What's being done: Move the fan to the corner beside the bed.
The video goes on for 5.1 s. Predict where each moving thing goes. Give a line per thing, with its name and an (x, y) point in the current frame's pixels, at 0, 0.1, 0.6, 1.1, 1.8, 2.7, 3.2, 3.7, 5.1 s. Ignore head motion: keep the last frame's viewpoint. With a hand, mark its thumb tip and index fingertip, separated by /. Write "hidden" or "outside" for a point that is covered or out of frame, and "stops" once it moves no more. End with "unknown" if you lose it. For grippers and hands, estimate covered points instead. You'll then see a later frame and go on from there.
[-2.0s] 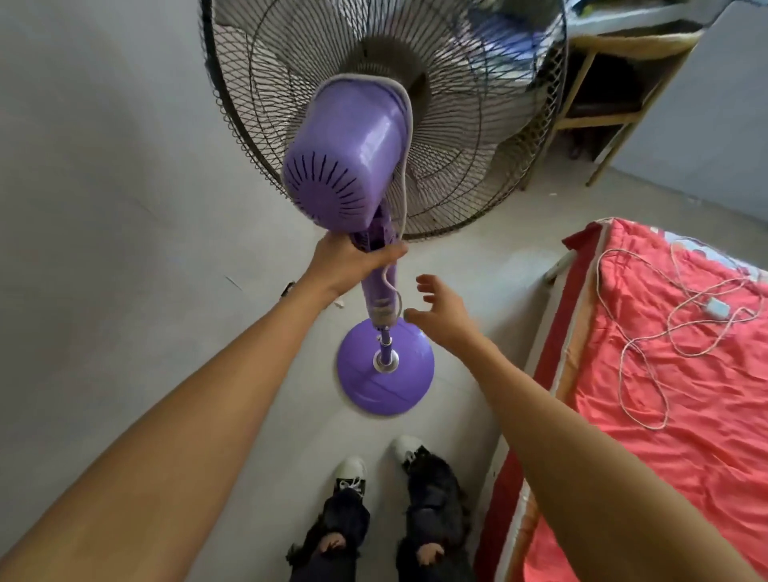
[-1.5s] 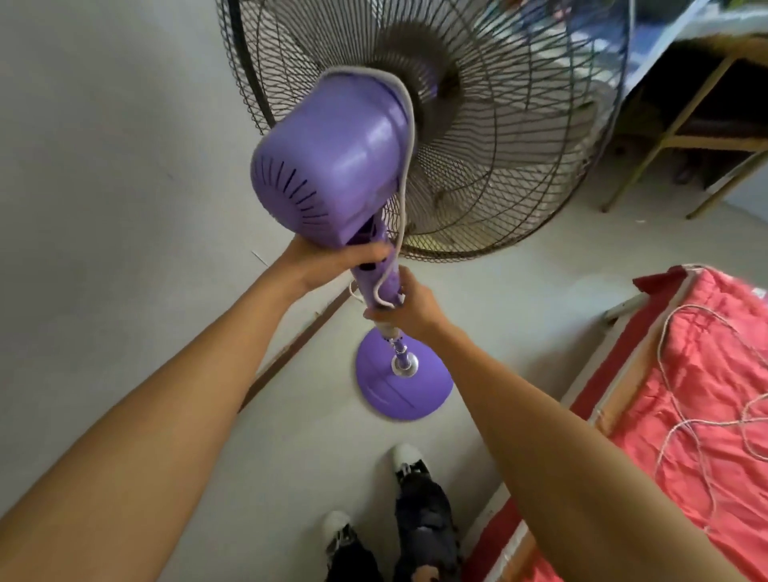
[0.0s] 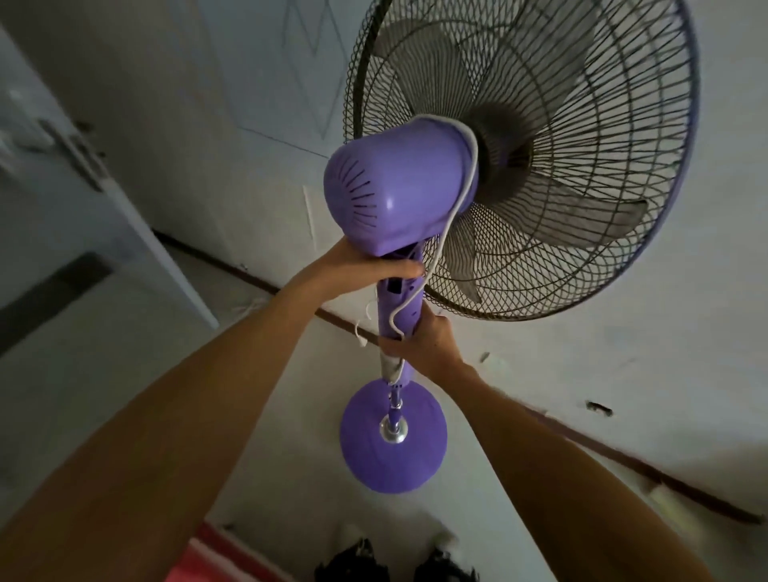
purple pedestal fan: (402, 250) (351, 238) (86, 210) outside outside hidden hidden hidden hidden
left hand: (419, 269)/(413, 238) (367, 254)/(361, 222) (108, 211)/(87, 195) outside outside unknown
right hand: (380, 340)/(407, 315) (341, 330)/(367, 303) (145, 312)/(157, 276) outside outside unknown

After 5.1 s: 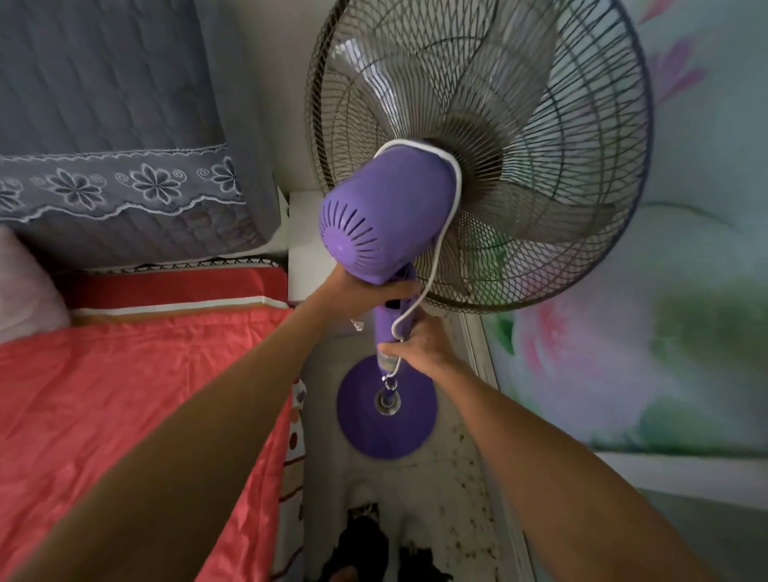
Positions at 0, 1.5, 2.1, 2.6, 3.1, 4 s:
purple pedestal fan: (391, 266) (345, 292) (359, 286) (332, 291) (337, 285) (341, 280)
left hand: (415, 286)/(406, 265) (284, 256)/(292, 236) (315, 308)/(340, 192) (316, 323)/(282, 208) (336, 303)/(284, 207) (308, 304)/(297, 195)
right hand: (380, 351)/(397, 330) (347, 345)/(359, 322) (344, 334)/(368, 307) (340, 336)/(343, 295) (335, 310)/(349, 290) (380, 270)/(366, 211)

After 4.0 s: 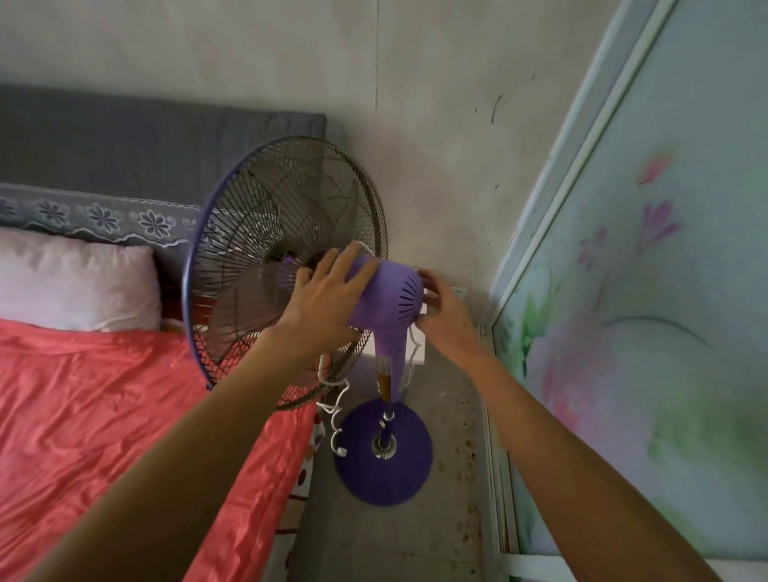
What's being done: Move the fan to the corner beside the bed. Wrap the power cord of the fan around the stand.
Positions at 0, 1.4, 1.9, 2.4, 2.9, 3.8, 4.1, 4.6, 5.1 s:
white power cord: (329, 382) (329, 382) (329, 382) (330, 372) (383, 390) (411, 440) (411, 447) (414, 435) (408, 450)
left hand: (359, 327)/(370, 256) (281, 263)/(212, 191) (305, 248)/(293, 221) (335, 269)/(328, 257) (423, 312)/(427, 316) (398, 387)/(407, 397) (391, 403)/(399, 405) (406, 401)/(409, 409) (419, 429)/(420, 428)
right hand: (412, 318)/(411, 275) (388, 302)/(405, 258) (408, 294)/(429, 262) (464, 349)/(457, 326) (469, 393)/(465, 362) (449, 450)/(448, 453) (436, 455)/(424, 478) (433, 456)/(427, 474) (411, 495)/(416, 511)

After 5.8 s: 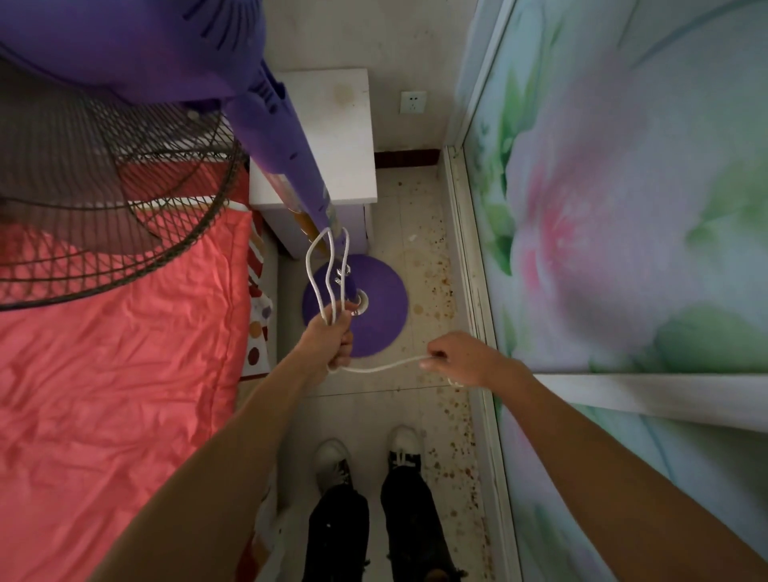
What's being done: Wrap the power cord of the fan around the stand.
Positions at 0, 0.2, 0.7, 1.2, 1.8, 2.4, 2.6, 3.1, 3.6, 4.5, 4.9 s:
white power cord: (332, 300) (347, 293) (362, 287) (331, 275) (349, 286) (340, 283) (337, 280) (367, 291) (393, 278) (404, 282) (400, 224)
left hand: (346, 315)/(356, 316) (377, 324)/(357, 324) (351, 322)/(358, 328) (337, 296)/(336, 311) (360, 306)/(368, 329) (343, 241)/(357, 262) (334, 203)/(358, 249) (369, 252)/(375, 264) (384, 253)/(370, 257) (376, 285)/(382, 271) (376, 231)/(371, 232)
right hand: (421, 364)/(438, 372) (429, 323)/(430, 326) (411, 273)/(422, 275) (421, 288)/(426, 290) (411, 270)/(407, 290) (401, 278)/(398, 288) (404, 270)/(405, 280) (372, 280)/(378, 277) (404, 308)/(407, 307) (420, 297)/(424, 298) (453, 281)/(456, 297)

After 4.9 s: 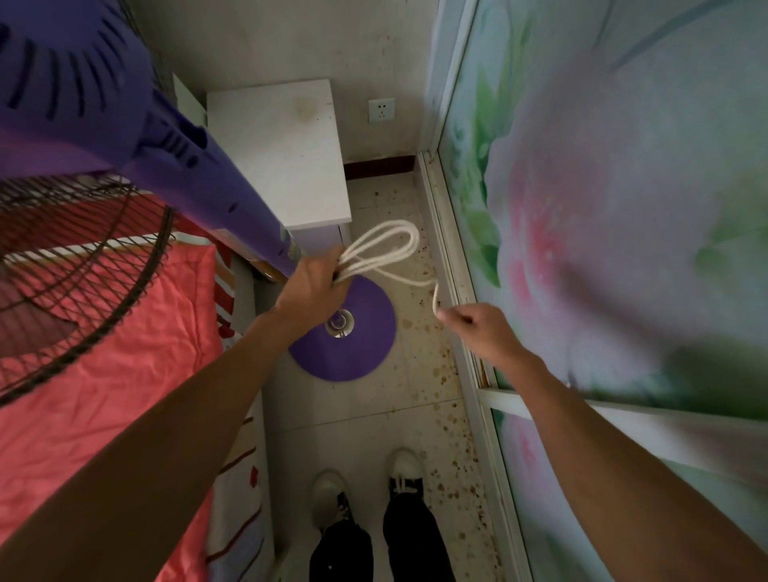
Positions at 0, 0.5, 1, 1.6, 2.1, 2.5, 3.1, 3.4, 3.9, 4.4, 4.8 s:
white power cord: (374, 254) (387, 282) (382, 333) (384, 320) (382, 292) (359, 331) (363, 314) (389, 284) (385, 321) (380, 330) (369, 344)
left hand: (347, 268)/(342, 270) (351, 286)/(350, 277) (347, 327)/(368, 304) (348, 314)/(350, 300) (350, 302)/(354, 294) (345, 332)/(347, 329) (350, 312)/(350, 306) (356, 297)/(364, 287) (356, 316)/(363, 316) (354, 323)/(360, 318) (348, 326)/(354, 322)
right hand: (438, 315)/(444, 330) (401, 392)/(394, 369) (396, 299)/(417, 302) (368, 363)/(389, 372) (387, 302)/(389, 295) (373, 336)/(368, 338) (380, 331)/(375, 332) (387, 283)/(395, 284) (385, 284)/(390, 289) (392, 319)/(389, 322) (373, 327)/(362, 347)

